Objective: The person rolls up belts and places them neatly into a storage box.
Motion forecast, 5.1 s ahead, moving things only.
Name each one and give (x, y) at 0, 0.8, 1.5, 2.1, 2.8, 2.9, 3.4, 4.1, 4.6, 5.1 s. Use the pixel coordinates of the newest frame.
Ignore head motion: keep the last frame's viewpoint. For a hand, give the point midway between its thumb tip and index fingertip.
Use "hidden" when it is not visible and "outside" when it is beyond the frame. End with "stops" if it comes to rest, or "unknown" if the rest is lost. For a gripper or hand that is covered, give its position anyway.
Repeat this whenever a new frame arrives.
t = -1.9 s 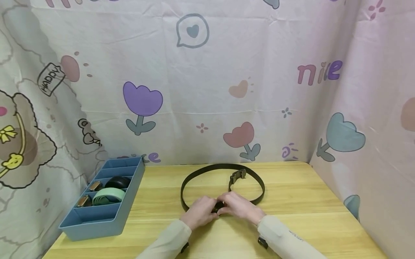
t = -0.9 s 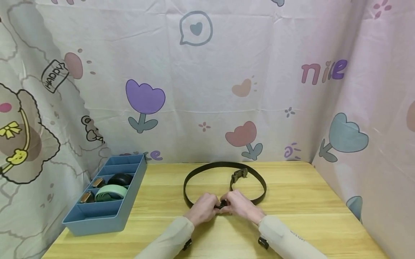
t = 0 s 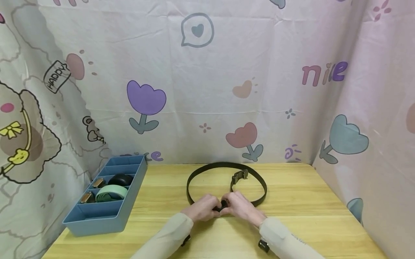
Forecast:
right hand: (216, 212) (216, 211) (217, 213) (219, 217) (218, 219) (218, 220) (218, 222) (220, 221) (218, 221) (216, 222)

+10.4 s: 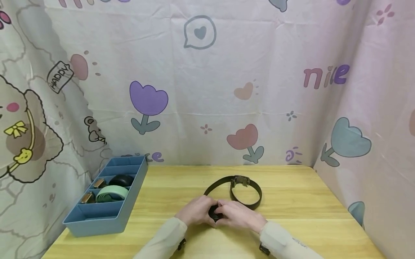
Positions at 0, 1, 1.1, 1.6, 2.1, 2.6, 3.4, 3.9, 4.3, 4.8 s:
right hand: (212, 225) (213, 223) (212, 224) (211, 226) (211, 225) (209, 224) (213, 221) (214, 216) (233, 203) (252, 190)

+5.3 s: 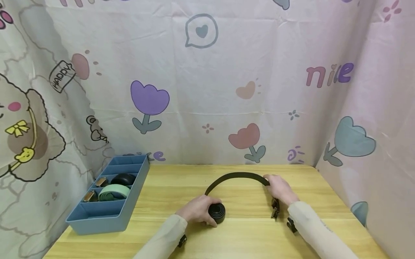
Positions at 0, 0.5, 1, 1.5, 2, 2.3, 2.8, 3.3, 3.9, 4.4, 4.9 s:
right hand: (262, 183) (218, 215) (216, 223) (215, 225) (215, 222) stops

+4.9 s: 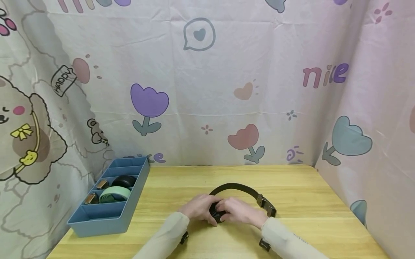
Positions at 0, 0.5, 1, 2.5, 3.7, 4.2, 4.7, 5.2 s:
black belt with metal buckle: (217, 212) (218, 210) (217, 211) (217, 210) (218, 206) (219, 205) stops
left hand: (216, 220) (217, 219) (216, 220) (217, 221) (216, 208) (217, 205) stops
right hand: (214, 220) (214, 221) (214, 220) (215, 222) (215, 216) (216, 202) (217, 203) (220, 201)

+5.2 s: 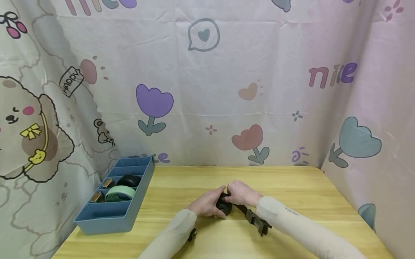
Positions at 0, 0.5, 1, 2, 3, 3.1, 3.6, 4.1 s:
black belt with metal buckle: (224, 204) (224, 206) (223, 204) (222, 202) (204, 199) (200, 199) (166, 192) (118, 187)
left hand: (223, 204) (224, 203) (221, 205) (210, 200) (196, 202) (193, 202) (158, 195) (107, 190)
right hand: (224, 202) (224, 201) (221, 196) (221, 197) (202, 198) (199, 199) (204, 202) (239, 198)

